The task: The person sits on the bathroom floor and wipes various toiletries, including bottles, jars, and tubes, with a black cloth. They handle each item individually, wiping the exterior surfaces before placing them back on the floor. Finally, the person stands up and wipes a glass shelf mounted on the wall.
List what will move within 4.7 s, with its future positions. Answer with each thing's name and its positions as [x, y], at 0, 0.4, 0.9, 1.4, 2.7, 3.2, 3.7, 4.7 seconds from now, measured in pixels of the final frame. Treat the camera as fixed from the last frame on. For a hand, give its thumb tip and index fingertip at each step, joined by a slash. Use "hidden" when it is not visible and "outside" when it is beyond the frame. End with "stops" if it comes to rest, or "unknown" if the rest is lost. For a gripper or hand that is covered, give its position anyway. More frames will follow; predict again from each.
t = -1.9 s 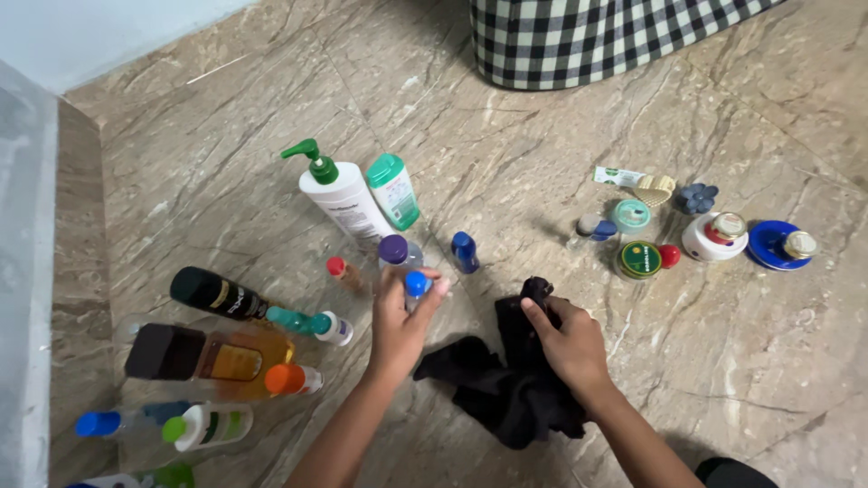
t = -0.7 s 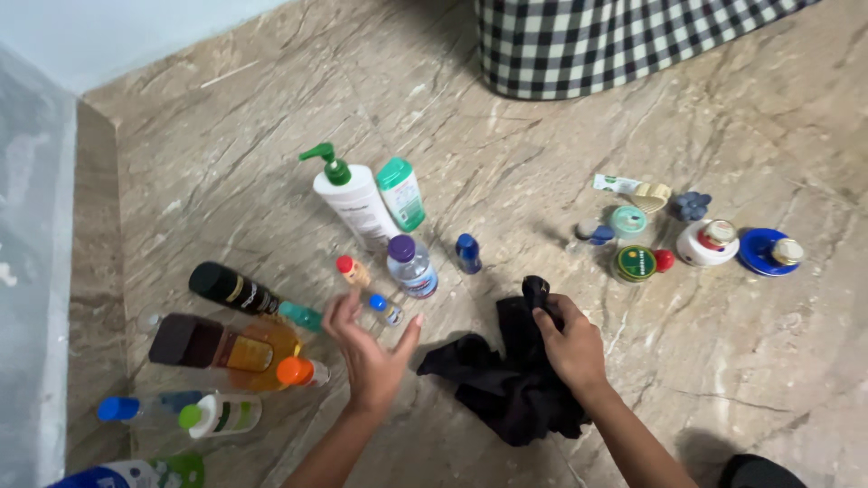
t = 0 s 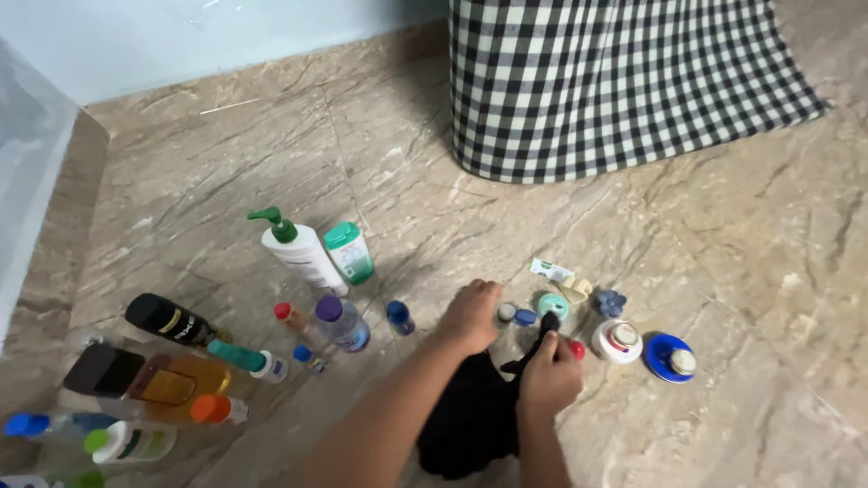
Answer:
black cloth: [475, 413] [461, 392] [442, 376] [431, 372] [413, 378] [418, 378] [422, 365] [431, 371]
small vial with silver cap: [505, 314] [482, 310] [476, 311] hidden [403, 283] [390, 283] [422, 293] [418, 272]
left hand: [490, 321]/[500, 291] [487, 306]/[485, 295] [483, 304]/[482, 304] [469, 307]/[475, 291] [414, 265]/[434, 251] [404, 278]/[419, 275] [441, 301]/[446, 290] [442, 270]/[421, 279]
right hand: [552, 334]/[553, 335] [480, 299]/[484, 281] [475, 306]/[476, 288] [448, 301]/[449, 277] [413, 304]/[427, 288] [409, 303]/[420, 300] [439, 287]/[446, 271] [478, 335]/[482, 327]

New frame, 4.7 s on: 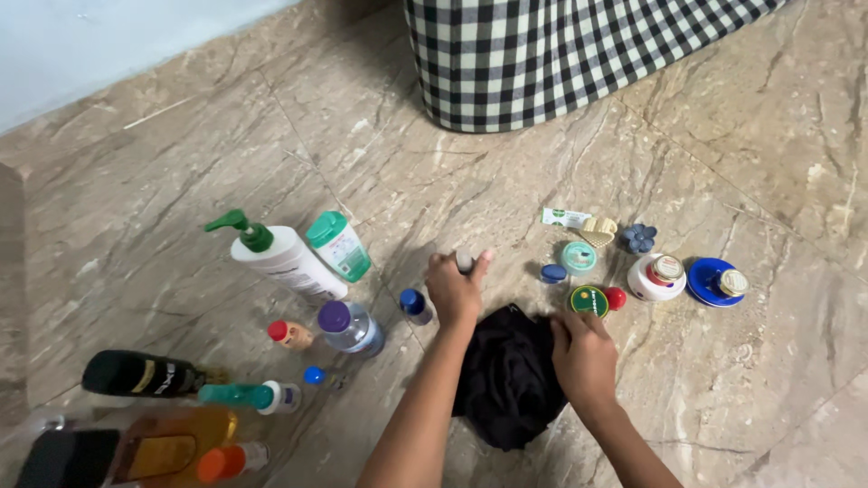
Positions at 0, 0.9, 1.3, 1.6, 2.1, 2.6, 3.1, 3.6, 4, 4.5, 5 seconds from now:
black cloth: [510, 374] [540, 368] [527, 380] [531, 371] [529, 374] [531, 384] [533, 385] [529, 377] [525, 404] [520, 397] [528, 388]
small vial with silver cap: [464, 263] [456, 244] stops
small jar with oval blue lid: [552, 272] [532, 278] [529, 289] [508, 301] [526, 291] [522, 295] [518, 299] [515, 302] [519, 299] [523, 295] [527, 291]
left hand: [490, 255]/[466, 269] [519, 278]/[508, 269] [516, 285]/[525, 282] [494, 285]/[503, 295] [514, 274]/[529, 292] [510, 282]/[511, 276] [512, 288]/[515, 281] [500, 280]/[515, 280] [506, 272]/[536, 286] [492, 267]/[520, 265] [515, 288]/[530, 296]
right hand: [556, 321]/[556, 311] [548, 279]/[547, 266] [535, 296]/[545, 282] [556, 289]/[561, 280] [529, 311]/[533, 277] [522, 276]/[523, 267] [526, 282]/[524, 282] [530, 310]/[536, 291] [519, 304]/[524, 279] [515, 305]/[519, 268] [533, 294]/[539, 278]

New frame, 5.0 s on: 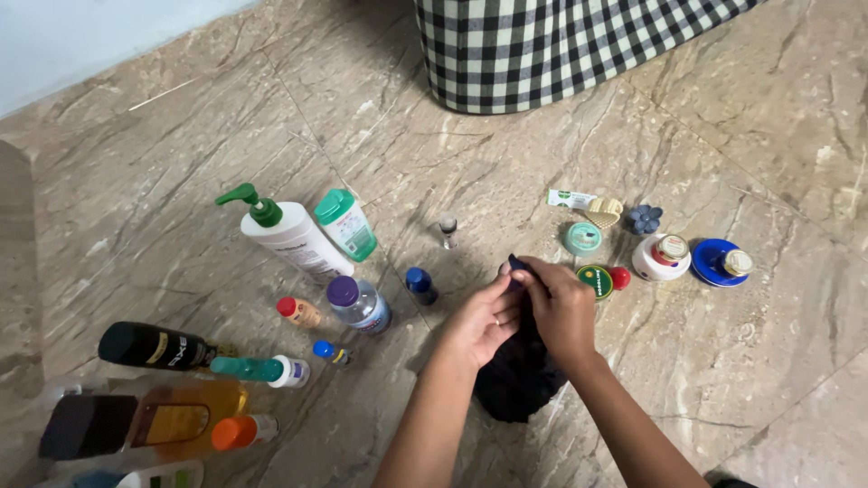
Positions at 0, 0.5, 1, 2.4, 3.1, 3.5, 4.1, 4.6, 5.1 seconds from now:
black cloth: [518, 366] [516, 367] [518, 367] [633, 393] [609, 409] [605, 394] [580, 388] [562, 375] [568, 379]
small jar with oval blue lid: [515, 271] [521, 282] [526, 277] [494, 258] stops
round dark green tin: [594, 282] [594, 282] [594, 282] [594, 282] [575, 293] [563, 300] [573, 307] [576, 290] [586, 284]
left hand: [504, 271]/[519, 277] [508, 280]/[504, 271] [520, 271]/[519, 272] [599, 319]/[589, 278] [583, 279]/[591, 285] [550, 274]/[565, 281] [580, 281]/[563, 283] [567, 269]/[567, 258] [561, 260]/[574, 270]
right hand: [522, 275]/[526, 259] [513, 297]/[526, 277] [524, 286]/[535, 292] [658, 296]/[666, 268] [589, 330]/[609, 286] [593, 362]/[578, 327] [596, 274]/[587, 271] [599, 276]/[568, 273] [610, 268]/[584, 269]

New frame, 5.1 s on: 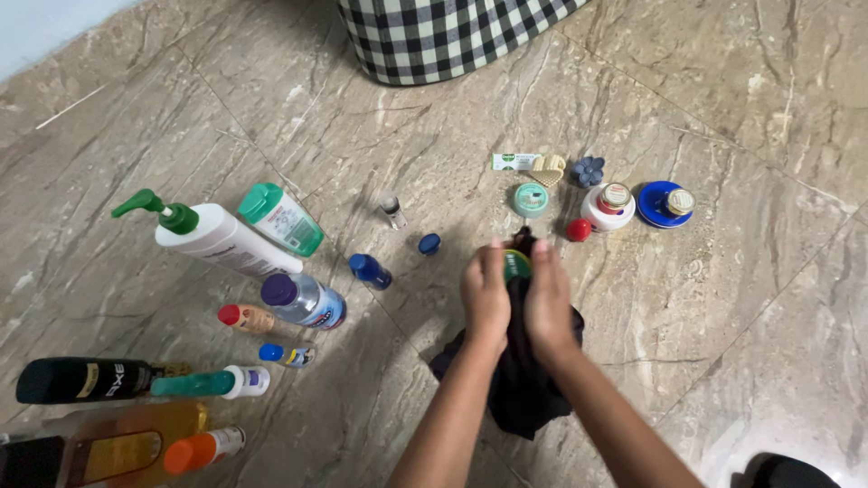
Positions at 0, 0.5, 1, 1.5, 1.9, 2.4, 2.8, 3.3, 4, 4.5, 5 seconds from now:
black cloth: [518, 363] [521, 364] [510, 375] [517, 320] [514, 351] [518, 350] [501, 355] stops
round dark green tin: [515, 266] [507, 287] [451, 273] [424, 297] [398, 310] stops
round mint green jar: [530, 199] [530, 199] [530, 199] [472, 244] [430, 276] [420, 296] [424, 338] [439, 329] [442, 294] [441, 308] [444, 328]
left hand: [495, 242]/[513, 250] [503, 253]/[512, 255] [432, 263]/[452, 261] [420, 286]/[415, 272] [436, 243]/[457, 232] [415, 249]/[464, 256] [429, 248]/[462, 273] [476, 301]/[455, 275] [471, 285]/[465, 274] [466, 287]/[458, 269] [463, 288]/[463, 283]
right hand: [542, 243]/[520, 248] [518, 265]/[522, 247] [469, 314]/[473, 298] [507, 226]/[515, 200] [460, 287]/[465, 238] [469, 329]/[450, 296] [466, 299]/[452, 274] [485, 276]/[479, 263] [478, 280]/[475, 258] [476, 276]/[473, 257] [475, 283]/[471, 268]

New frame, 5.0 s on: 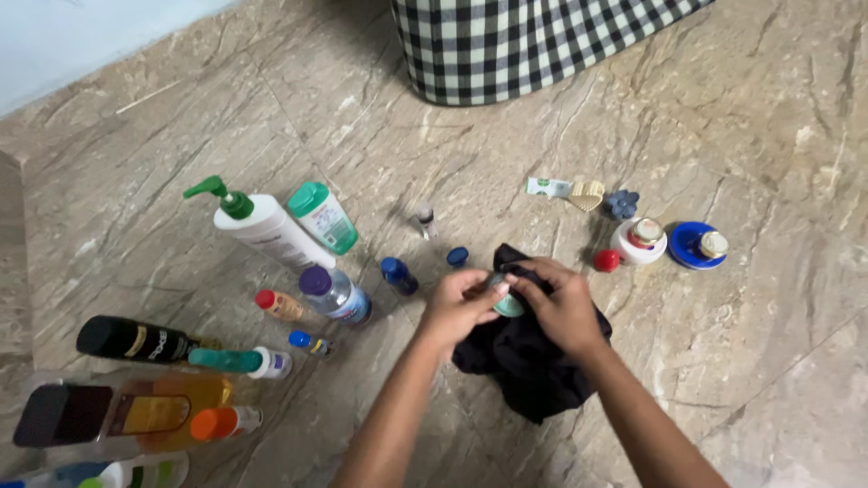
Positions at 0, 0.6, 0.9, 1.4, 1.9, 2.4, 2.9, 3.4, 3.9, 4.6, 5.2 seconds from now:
black cloth: [532, 352] [535, 362] [532, 360] [519, 330] [534, 347] [527, 347] [534, 357] [533, 358] [532, 356] [528, 346] [540, 349]
round mint green jar: [506, 297] [479, 270] [470, 270] [492, 241] [491, 256] [479, 270] [502, 283] [505, 280] [501, 278] [472, 264] [493, 264]
left hand: [503, 284]/[502, 281] [481, 268]/[486, 260] [474, 271]/[476, 264] [472, 235]/[480, 232] [482, 255]/[489, 256] [470, 269]/[471, 261] [485, 260]/[507, 271] [489, 264]/[502, 273] [488, 263]/[504, 269] [448, 252]/[469, 251] [476, 258]/[487, 260]
right hand: [516, 281]/[514, 266] [489, 287]/[490, 253] [484, 293]/[483, 264] [534, 257]/[546, 230] [491, 287]/[514, 240] [515, 289]/[525, 244] [508, 315]/[514, 258] [509, 308]/[515, 257] [495, 301]/[516, 262] [524, 287]/[517, 255] [486, 294]/[519, 251]

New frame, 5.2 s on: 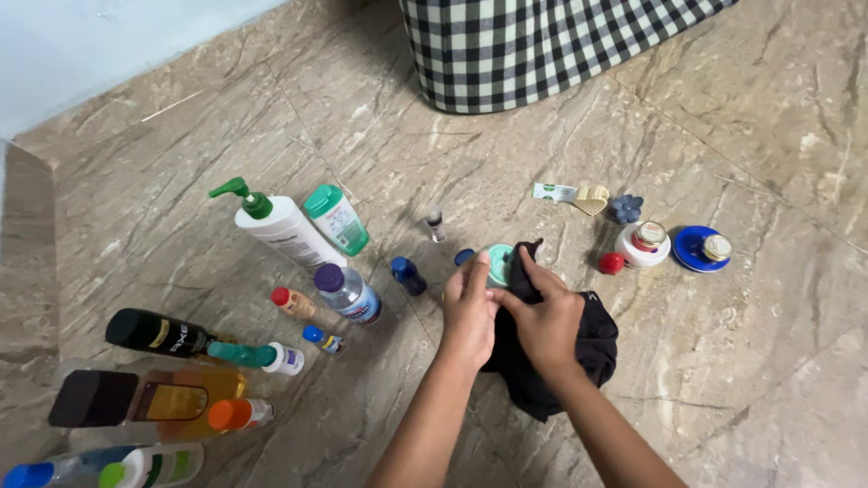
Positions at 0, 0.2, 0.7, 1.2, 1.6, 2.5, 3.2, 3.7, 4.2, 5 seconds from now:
black cloth: [545, 350] [549, 350] [521, 347] [520, 350] [546, 362] [546, 362] [520, 338] [541, 374] [545, 372] [551, 362]
round mint green jar: [499, 264] [500, 249] [458, 288] [448, 298] [481, 295] [497, 274] [509, 302] [457, 298] [484, 310] hidden
red egg-shaped container: [612, 263] [612, 263] [612, 263] [612, 263] [612, 263] [612, 263] [612, 263] [612, 263] [586, 265] [527, 272]
left hand: [481, 258]/[493, 260] [492, 261]/[490, 257] [453, 283]/[452, 279] [459, 298]/[432, 283] [481, 308]/[463, 272] [476, 261]/[502, 279] [500, 279]/[506, 305] [451, 268]/[462, 303] [442, 282]/[430, 286] [512, 281]/[522, 276]
right hand: [492, 294]/[525, 251] [501, 288]/[521, 263] [538, 297]/[541, 284] [538, 308]/[537, 290] [477, 312]/[475, 271] [487, 283]/[489, 258] [522, 302]/[529, 288] [532, 356]/[553, 328] [594, 284]/[586, 255] [604, 341]/[613, 323]

